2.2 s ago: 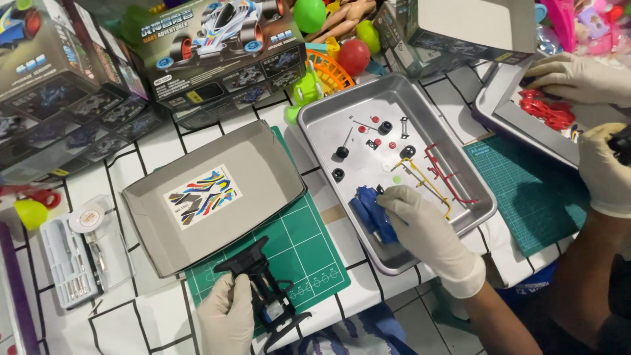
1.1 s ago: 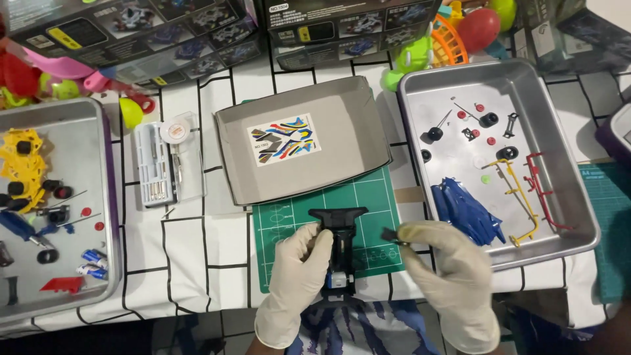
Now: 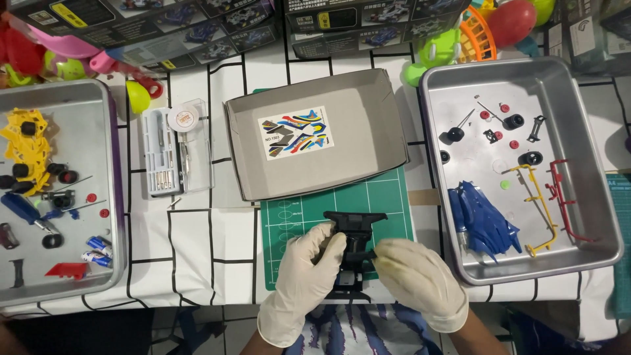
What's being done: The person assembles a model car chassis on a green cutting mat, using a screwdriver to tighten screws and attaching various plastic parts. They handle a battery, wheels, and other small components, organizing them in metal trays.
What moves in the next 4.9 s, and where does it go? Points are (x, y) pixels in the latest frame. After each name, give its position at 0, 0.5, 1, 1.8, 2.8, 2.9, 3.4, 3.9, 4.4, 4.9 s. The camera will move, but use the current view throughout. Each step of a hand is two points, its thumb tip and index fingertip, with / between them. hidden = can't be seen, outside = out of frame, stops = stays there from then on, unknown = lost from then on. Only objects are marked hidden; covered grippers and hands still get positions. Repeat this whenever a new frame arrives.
black model car chassis: (351, 254) (353, 255) (353, 255) (353, 256) (354, 257) (356, 257) (358, 258) (362, 258) (364, 262) (364, 265)
small dark gear cover: (361, 255) (358, 238) (353, 236) (354, 239) (358, 241) (360, 241) (361, 241) (364, 246) hidden hidden
left hand: (343, 237)/(339, 254) (338, 238)/(340, 219) (333, 238)/(345, 224) (339, 240)/(343, 226) (342, 240)/(342, 259) (344, 245)/(345, 228) (347, 241)/(346, 257) (348, 244)/(352, 247) (350, 257)/(360, 234) (352, 259)/(348, 252)
right hand: (379, 274)/(380, 258) (373, 241)/(377, 237) (368, 239)/(371, 238) (366, 239)/(371, 240) (374, 249)/(378, 234) (377, 244)/(379, 236) (378, 242)/(380, 237) (375, 248)/(381, 244) (373, 261)/(374, 249) (372, 261)/(380, 247)

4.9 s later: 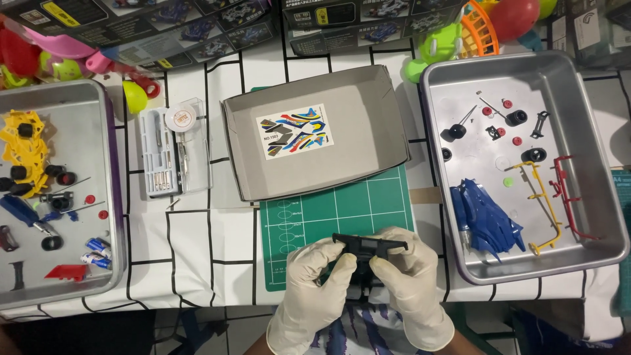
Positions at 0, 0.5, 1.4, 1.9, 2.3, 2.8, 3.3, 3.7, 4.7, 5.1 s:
black model car chassis: (365, 264) (378, 275) (352, 256) (361, 275) (359, 274) (353, 266) (340, 251) (328, 273) (340, 239) (330, 240)
blue car body shell: (489, 218) (489, 218) (489, 218) (489, 218) (489, 218) (489, 218) (489, 218) (489, 218) (496, 209) (503, 219)
left hand: (352, 258)/(348, 251) (365, 281)/(360, 264) (334, 253)/(335, 241) (348, 241)/(332, 268) (345, 237)/(331, 268) (336, 229)/(326, 250) (315, 225)/(313, 243) (311, 275)/(311, 263) (332, 257)/(319, 211) (320, 256)/(307, 273)
right hand: (372, 261)/(380, 246) (377, 282)/(373, 256) (364, 259)/(355, 243) (369, 239)/(378, 247) (359, 247)/(366, 247) (362, 241)/(352, 232) (355, 268)/(351, 233) (361, 295)/(343, 249) (484, 230)/(494, 201) (539, 185)/(533, 179)

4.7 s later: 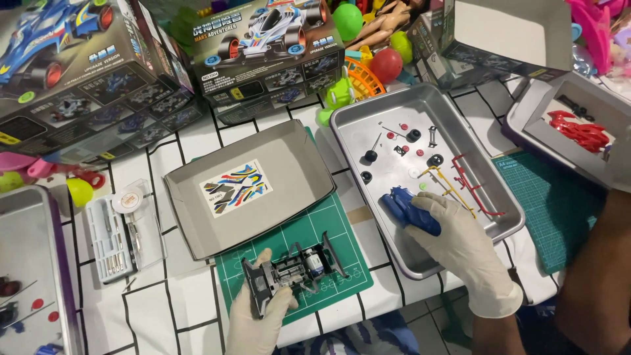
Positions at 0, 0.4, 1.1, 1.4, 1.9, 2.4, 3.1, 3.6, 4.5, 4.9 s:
black model car chassis: (293, 272) (284, 275) (286, 278) (298, 276) (298, 276) (298, 276) (298, 276) (298, 276) (303, 283) (302, 284)
black wheel with metal axle: (371, 156) (371, 156) (371, 156) (384, 158) (427, 192) (480, 234) (361, 305) (347, 315) (359, 284) (360, 274)
small green gear: (422, 186) (422, 186) hidden hidden hidden hidden hidden hidden hidden (297, 255)
left hand: (285, 289)/(268, 252) (276, 292)/(269, 313) (281, 306)/(242, 343) (322, 333)/(282, 311) (430, 192)/(416, 185) (432, 180)/(433, 180) (304, 258)/(308, 260) (301, 252)/(307, 254) (298, 257)/(298, 258) (290, 254)/(293, 262)
right hand: (407, 230)/(409, 205) (434, 184)/(432, 180) (406, 162)/(400, 145) (374, 168)/(376, 160) (479, 224)/(493, 217) (469, 232)/(480, 223) (356, 309)/(364, 293) (337, 313)/(348, 302) (353, 284)/(361, 269) (357, 275)/(362, 259)

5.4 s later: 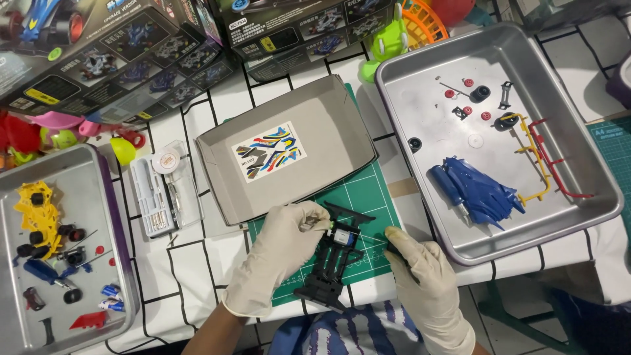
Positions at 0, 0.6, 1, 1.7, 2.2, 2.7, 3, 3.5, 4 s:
black wheel with metal axle: (391, 247) (381, 239) (377, 235) (374, 237) (374, 233) (370, 238) stops
left hand: (320, 226)/(329, 231) (328, 231)/(331, 229) (328, 230)/(332, 230) (327, 234)/(331, 235) (326, 236)/(332, 237) (321, 236)/(330, 237) stops
right hand: (387, 249)/(393, 232) (376, 244)/(382, 228) (374, 241)/(378, 226) (374, 242)/(372, 233) (374, 242)/(377, 228) (367, 248)/(373, 238) (364, 265)/(369, 245) (387, 269)/(385, 242) (369, 253)/(374, 244)

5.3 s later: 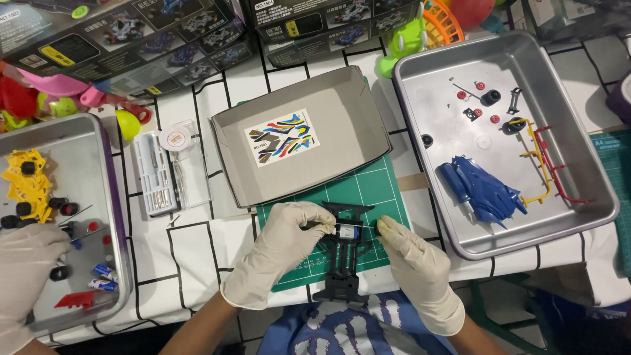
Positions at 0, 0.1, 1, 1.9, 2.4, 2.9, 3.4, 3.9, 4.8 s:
black wheel with metal axle: (378, 228) (377, 229) (376, 224) (369, 213) (367, 216) (367, 215) (368, 215) (365, 216) (361, 220)
left hand: (327, 228)/(335, 228) (327, 228)/(335, 228) (323, 224)/(334, 222) (323, 226)/(325, 220) (324, 226)/(323, 223) (324, 226)/(325, 223) (324, 226)/(324, 222) (324, 225)/(324, 223) (396, 299)/(317, 235)
right hand: (373, 249)/(380, 225) (377, 242)/(379, 224) (377, 233)/(379, 225) (369, 225)/(372, 215) (366, 225)/(370, 222) (367, 224)/(371, 223) (369, 225)/(370, 222) (366, 223)/(370, 223) (374, 252)/(381, 232)

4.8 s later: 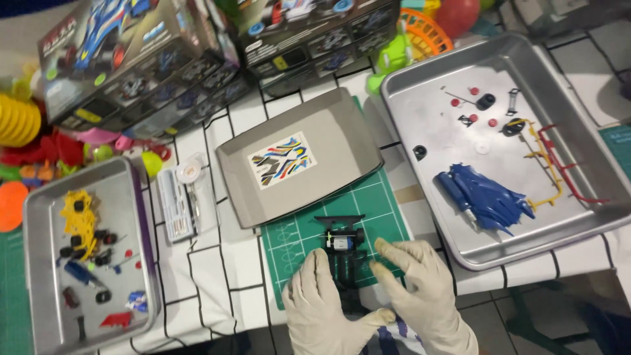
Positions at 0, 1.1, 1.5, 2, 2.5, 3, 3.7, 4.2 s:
black model car chassis: (341, 260) (328, 253) (324, 260) (326, 258) (328, 256) (327, 257) stops
black wheel with metal axle: (360, 235) (356, 271) (344, 277) stops
black wheel: (485, 102) (506, 100) (355, 218) (351, 222) (347, 225) stops
left hand: (399, 311)/(318, 251) (357, 278)/(333, 239) (350, 277)/(327, 249) (354, 271)/(328, 247) (359, 278)/(330, 241) (360, 279)/(328, 246) (356, 277)/(327, 243) (353, 278)/(328, 244)
right hand: (375, 265)/(378, 245) (493, 114)/(513, 94) (351, 229)/(348, 209) (350, 225)/(349, 219) (346, 230)/(340, 222) stops

